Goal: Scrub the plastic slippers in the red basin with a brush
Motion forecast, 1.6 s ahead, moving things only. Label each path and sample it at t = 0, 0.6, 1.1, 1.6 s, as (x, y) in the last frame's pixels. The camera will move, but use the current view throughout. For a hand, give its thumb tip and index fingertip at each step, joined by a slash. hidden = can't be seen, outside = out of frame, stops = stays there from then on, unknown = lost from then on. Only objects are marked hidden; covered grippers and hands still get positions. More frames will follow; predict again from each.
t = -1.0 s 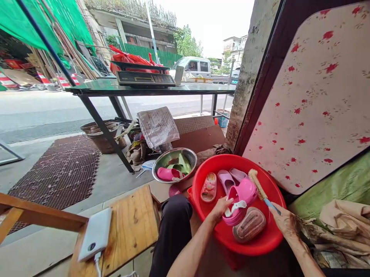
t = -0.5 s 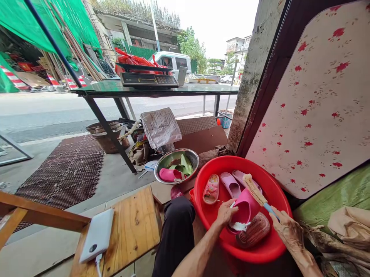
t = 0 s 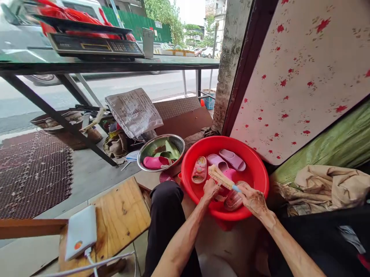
scrub brush with blue handle: (224, 180) (241, 177) (238, 179) (236, 182)
bright pink clog with white strap trim: (225, 182) (224, 178) (223, 177) (217, 167)
left hand: (223, 191)/(218, 182) (221, 186)/(215, 175) (217, 180)/(218, 181) (217, 178)/(211, 171)
right hand: (241, 191)/(236, 187) (249, 191)/(248, 188) (248, 191)/(243, 185) (249, 196)/(243, 195)

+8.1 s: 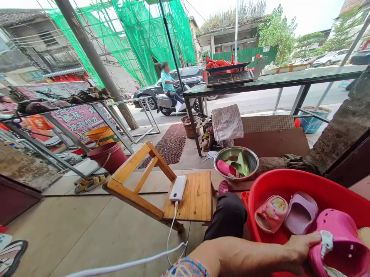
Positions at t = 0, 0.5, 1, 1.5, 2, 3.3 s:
scrub brush with blue handle: hidden hidden hidden outside (366, 261) outside
bright pink clog with white strap trim: (338, 245) (329, 245) (331, 247) (328, 240) (338, 246) (321, 225)
left hand: (327, 238)/(327, 247) (315, 228)/(329, 251) (309, 223)/(342, 261) (309, 221)/(325, 242) (323, 234)/(322, 243) (302, 212)/(328, 235)

